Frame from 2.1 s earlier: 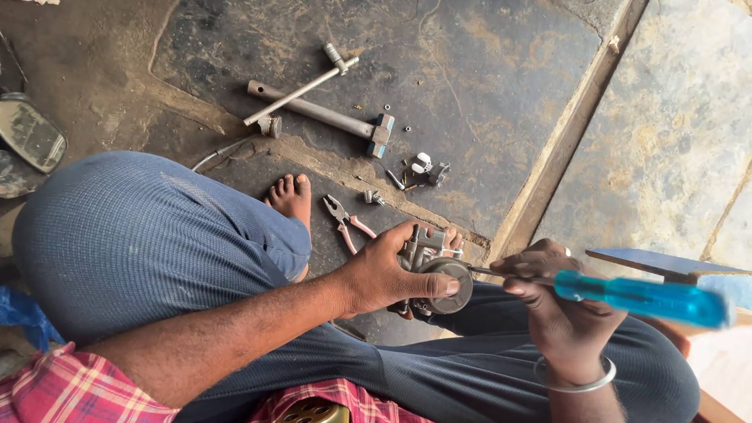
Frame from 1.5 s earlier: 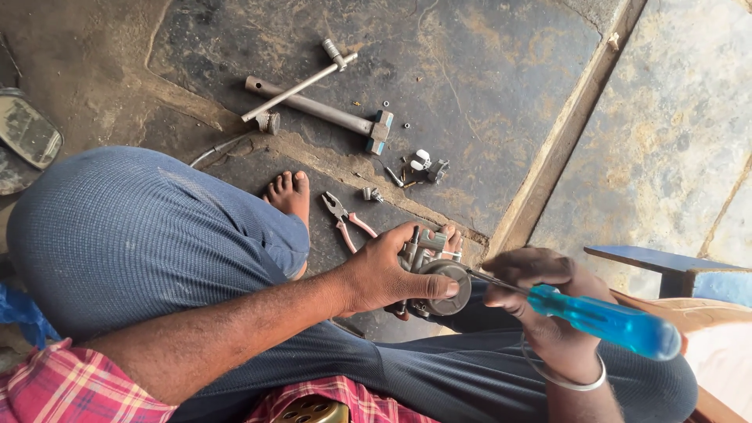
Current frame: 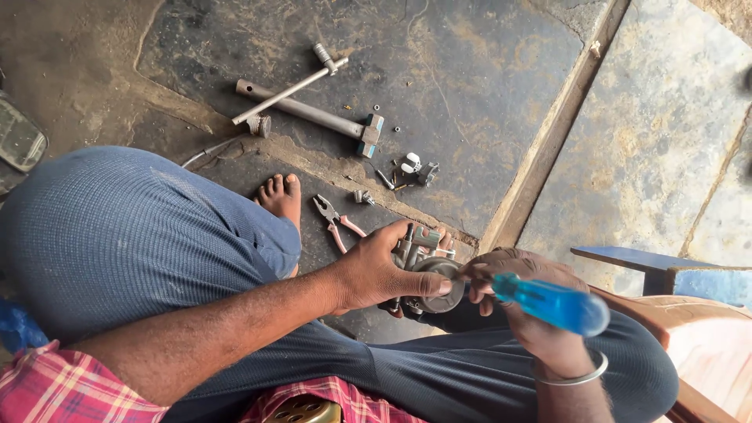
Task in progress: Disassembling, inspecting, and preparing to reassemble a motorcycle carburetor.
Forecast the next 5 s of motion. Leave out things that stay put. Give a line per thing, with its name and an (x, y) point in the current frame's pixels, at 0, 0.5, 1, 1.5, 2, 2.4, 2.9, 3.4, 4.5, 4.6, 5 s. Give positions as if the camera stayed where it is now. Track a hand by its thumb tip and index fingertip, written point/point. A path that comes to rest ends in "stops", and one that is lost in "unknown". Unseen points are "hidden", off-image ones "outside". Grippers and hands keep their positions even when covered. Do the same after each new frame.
metal carburetor: (425, 271) (426, 271) (425, 265) (419, 251) (393, 180) (380, 168) (386, 172) (388, 178) (382, 162) (372, 149) (332, 117)
blue-handled screwdriver: (529, 296) (533, 302) (567, 274) (564, 252) (541, 254) (486, 243) (475, 250) (470, 258) (472, 235) (513, 225) (433, 220)
left hand: (445, 285)/(438, 251) (443, 284)/(435, 249) (443, 278)/(432, 245) (437, 263)/(415, 226) (423, 221)/(390, 142) (395, 212)/(379, 143) (396, 230)/(381, 171) (410, 229)/(388, 179) (405, 209)/(381, 156) (406, 188)/(368, 133) (345, 113)/(336, 89)
right hand: (491, 288)/(481, 267) (489, 288)/(489, 267) (497, 274)/(490, 259) (492, 269)/(537, 225) (569, 291)/(592, 261) (503, 278)/(521, 248) (484, 270)/(494, 246) (489, 273)/(473, 257) (487, 257)/(477, 235) (520, 242)/(508, 224) (417, 229)/(418, 224)

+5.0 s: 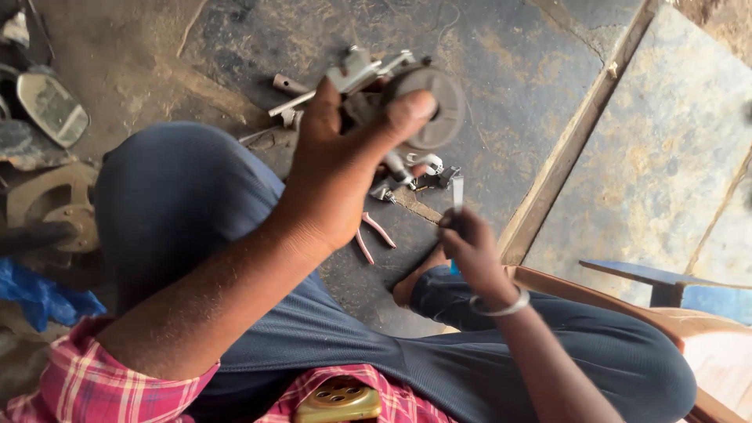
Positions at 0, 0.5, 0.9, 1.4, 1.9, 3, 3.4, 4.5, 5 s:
metal carburetor: (397, 110) (355, 81) (329, 87) (344, 86) (372, 100) hidden hidden (448, 174) (476, 185)
blue-handled screwdriver: (457, 223) hidden hidden hidden hidden (621, 214) (607, 220) (547, 245) (531, 243)
left hand: (420, 107)/(397, 83) (348, 101)/(366, 71) (291, 119)/(361, 86) (318, 101)/(369, 84) (351, 137)/(397, 89) (330, 100)/(324, 92) (335, 122)/(318, 109) (432, 152)/(451, 151) (481, 170)/(466, 166)
right hand: (440, 231)/(441, 227) (396, 200)/(398, 193) (391, 198)/(393, 192) (392, 197)/(395, 190) (385, 190)/(388, 183) (585, 221)/(586, 224) (555, 252)/(554, 252) (520, 225)/(523, 215) (493, 224)/(501, 220)

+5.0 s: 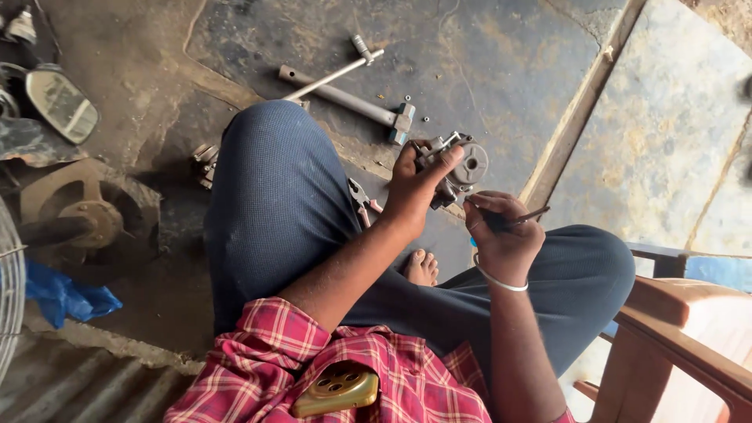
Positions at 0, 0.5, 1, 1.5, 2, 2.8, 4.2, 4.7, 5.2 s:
metal carburetor: (451, 168) (454, 172) (453, 172) (447, 173) (432, 162) (444, 166) stops
blue-handled screwdriver: (505, 223) (493, 219) (490, 220) (523, 214) (582, 216) (554, 183) (543, 176) (533, 170) (528, 174)
left hand: (454, 152)/(441, 149) (464, 161)/(447, 156) (463, 161)/(445, 155) (452, 157)/(439, 155) (417, 136)/(420, 145) (452, 150)/(436, 152) (464, 160)/(446, 157) stops
right hand: (468, 206)/(476, 202) (466, 201)/(476, 197) (466, 200)/(476, 195) (492, 204)/(516, 181) (598, 212)/(588, 173) (518, 184)/(522, 175) (511, 178)/(516, 169) (496, 178)/(503, 160) (491, 186)/(497, 176)

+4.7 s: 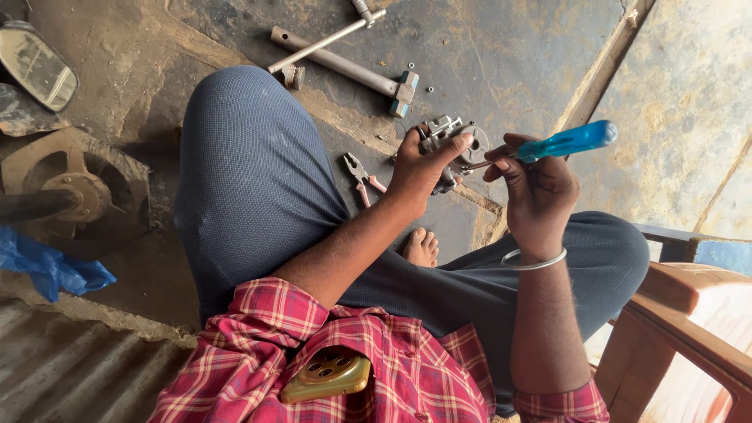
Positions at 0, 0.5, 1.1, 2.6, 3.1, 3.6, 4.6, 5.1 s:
metal carburetor: (450, 149) (449, 148) (451, 149) (450, 149) (449, 149) (451, 149) (415, 112) (322, 67)
blue-handled screwdriver: (541, 149) (534, 153) (537, 151) (512, 134) (535, 146) (534, 149) (411, 109) (380, 99)
left hand: (466, 139)/(449, 133) (464, 138)/(448, 132) (465, 140)/(451, 133) (464, 140)/(452, 132) (464, 137)/(450, 132) (463, 139)/(452, 133) (427, 100)/(402, 96) (317, 52)/(309, 36)
right hand: (500, 158)/(508, 138) (494, 166)/(501, 155) (485, 164)/(500, 148) (482, 164)/(478, 150) (486, 166)/(487, 149) (475, 176)/(492, 150) (491, 69)/(476, 67) (404, 128)/(401, 107)

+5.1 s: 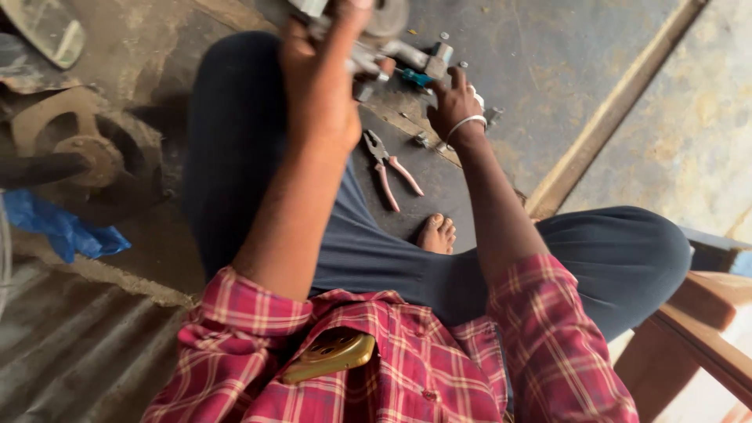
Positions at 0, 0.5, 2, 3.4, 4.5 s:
metal carburetor: (358, 29) (412, 51) (437, 73) (430, 69) (438, 48)
blue-handled screwdriver: (408, 75) (497, 58) (540, 119) (520, 122) (489, 148)
left hand: (356, 10)/outside (424, 36)/(406, 32) (457, 65)/(429, 53) (454, 75)/(420, 53) (457, 74)/(427, 32)
right hand: (430, 107)/(429, 84) (516, 58)/(519, 45) (587, 135)/(595, 117) (584, 132)/(574, 149) (488, 170)/(504, 148)

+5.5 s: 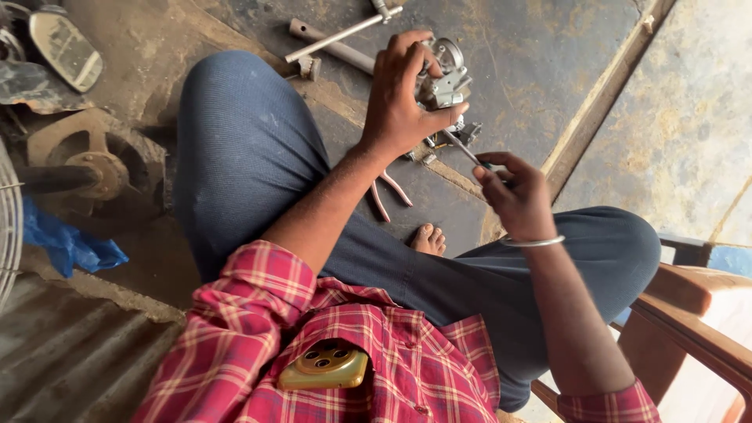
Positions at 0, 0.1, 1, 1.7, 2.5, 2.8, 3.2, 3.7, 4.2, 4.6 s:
metal carburetor: (441, 75) (440, 77) (437, 61) (498, 124) (481, 135) (338, 25) (376, 35) (385, 32) (401, 37) (416, 34)
blue-handled screwdriver: (479, 165) (483, 164) (533, 127) hidden hidden (485, 139) (379, 195) (356, 200) stops
left hand: (465, 102)/(431, 69) (465, 103)/(431, 71) (397, 40)/(411, 16) (479, 110)/(498, 69) (477, 111)/(481, 104) (313, 25)/(336, 4) (353, 42)/(372, 16) (369, 48)/(385, 21) (385, 56)/(394, 33) (402, 68)/(398, 30)
right hand: (474, 171)/(473, 160) (484, 176)/(492, 159) (515, 160)/(514, 142) (513, 144)/(519, 127) (539, 116)/(502, 149) (465, 149)/(465, 139) (407, 195)/(397, 190) (431, 153)/(439, 149) (418, 143)/(429, 147) (408, 149)/(413, 143)

